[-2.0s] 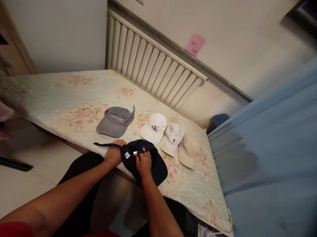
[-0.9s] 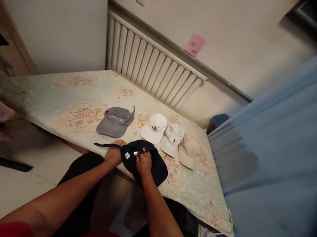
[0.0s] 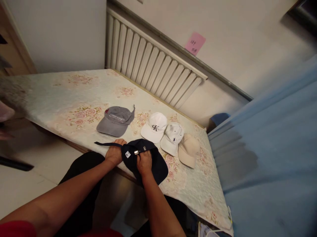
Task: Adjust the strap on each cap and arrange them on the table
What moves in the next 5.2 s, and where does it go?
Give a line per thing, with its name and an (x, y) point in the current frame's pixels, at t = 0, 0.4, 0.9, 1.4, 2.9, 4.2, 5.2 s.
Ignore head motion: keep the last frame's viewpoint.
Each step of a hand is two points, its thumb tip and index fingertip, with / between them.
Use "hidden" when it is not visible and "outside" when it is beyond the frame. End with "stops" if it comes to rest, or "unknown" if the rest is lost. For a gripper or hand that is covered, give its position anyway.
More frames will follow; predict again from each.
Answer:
left hand: (126, 148)/(126, 147) (126, 148)/(127, 148) (126, 148)/(127, 148) (126, 148)/(126, 148) (128, 157)/(129, 154) (124, 157)/(123, 159) (124, 157)/(123, 158)
right hand: (139, 155)/(139, 150) (142, 160)/(141, 153) (143, 161)/(139, 153) (143, 163)/(136, 152) (140, 162)/(133, 156) stops

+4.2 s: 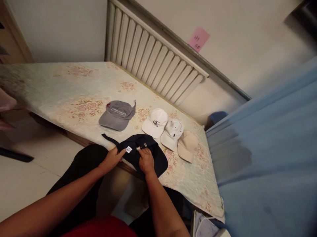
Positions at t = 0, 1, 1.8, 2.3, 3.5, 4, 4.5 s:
dark navy baseball cap: (144, 155) (144, 154) (144, 154) (144, 154) (145, 151) (144, 151) (142, 148)
left hand: (126, 150)/(125, 152) (127, 150)/(125, 151) (126, 148)/(122, 152) (122, 138)/(122, 137) (137, 131)/(137, 133) (137, 127)/(137, 130) (138, 129)/(138, 130)
right hand: (143, 156)/(136, 149) (143, 156)/(137, 149) (143, 156)/(137, 149) (143, 156)/(137, 148) (143, 156)/(137, 147) (143, 152)/(140, 148) (143, 142)/(144, 143)

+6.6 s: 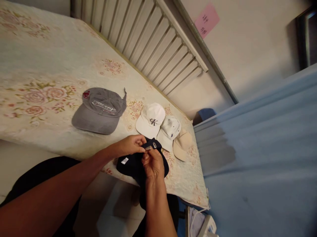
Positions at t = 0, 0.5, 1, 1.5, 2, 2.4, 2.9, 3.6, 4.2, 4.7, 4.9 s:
left hand: (145, 151)/(145, 146) (146, 148)/(144, 146) (147, 148)/(143, 147) (146, 148)/(143, 147) (146, 142)/(143, 149) (145, 146)/(142, 153) (146, 150)/(143, 157) (144, 151)/(143, 159) (147, 151)/(146, 154) stops
right hand: (148, 147)/(150, 150) (147, 148)/(148, 151) (148, 150)/(151, 146) (145, 152)/(145, 147) (149, 151)/(150, 147) (156, 148)/(155, 144) (156, 147)/(156, 146) (155, 147)/(156, 145) stops

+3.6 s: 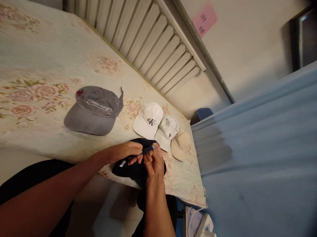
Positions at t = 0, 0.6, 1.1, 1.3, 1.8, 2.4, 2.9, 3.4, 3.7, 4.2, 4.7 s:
left hand: (142, 153)/(141, 161) (145, 153)/(143, 155) (144, 154)/(143, 155) (144, 153)/(143, 154) (145, 152)/(142, 155) (144, 150)/(142, 154) (144, 149)/(142, 154) (143, 149)/(141, 153) (144, 149)/(141, 153) (143, 151)/(141, 153) (143, 150)/(140, 147)
right hand: (153, 148)/(154, 145) (152, 149)/(153, 145) (152, 149)/(152, 144) (154, 149)/(153, 144) (152, 149)/(153, 144) (151, 147)/(152, 144) (150, 148)/(151, 147) (149, 148)/(151, 146) (147, 148)/(149, 146) (148, 148)/(148, 146) (151, 148)/(146, 151)

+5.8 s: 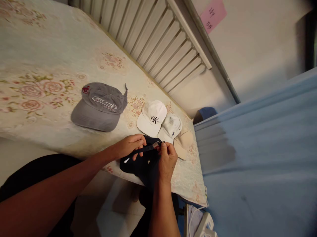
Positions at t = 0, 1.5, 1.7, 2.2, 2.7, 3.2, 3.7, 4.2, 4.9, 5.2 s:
left hand: (145, 142)/(145, 146) (146, 147)/(150, 148) (147, 147)/(150, 148) (146, 148)/(149, 149) (132, 131)/(135, 132) (136, 133)/(139, 136) (135, 131)/(138, 136) (134, 128)/(139, 135) (140, 141)/(141, 135) (137, 144)/(141, 135)
right hand: (164, 143)/(160, 147) (166, 140)/(161, 145) (167, 140)/(162, 144) (157, 147)/(149, 148) (156, 144)/(153, 144) (155, 142)/(145, 141) (149, 143)/(139, 140) (151, 144)/(138, 140) (152, 145)/(138, 141) (154, 145)/(141, 142)

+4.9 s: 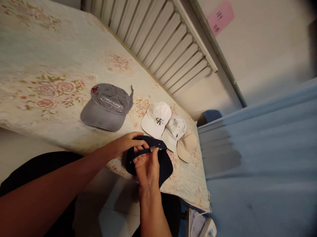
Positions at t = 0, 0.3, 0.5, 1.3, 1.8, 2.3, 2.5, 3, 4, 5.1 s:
dark navy baseball cap: (149, 160) (149, 160) (149, 160) (149, 160) (149, 159) (150, 159) (150, 159) (150, 159) (156, 164) (156, 165)
left hand: (145, 141)/(146, 136) (142, 145)/(146, 136) (141, 144)/(145, 135) (141, 144)/(145, 136) (140, 145)/(145, 136) (140, 144)/(146, 136) (141, 144)/(145, 135) (140, 144)/(145, 135) (149, 154)/(151, 149) (147, 152)/(147, 150)
right hand: (157, 146)/(143, 141) (160, 147)/(146, 143) (163, 147)/(150, 144) (153, 146)/(150, 146) (154, 146)/(150, 146) (156, 148)/(152, 149) (157, 149)/(153, 148) (154, 146)/(151, 146) (158, 148)/(155, 150) (154, 151)/(155, 151)

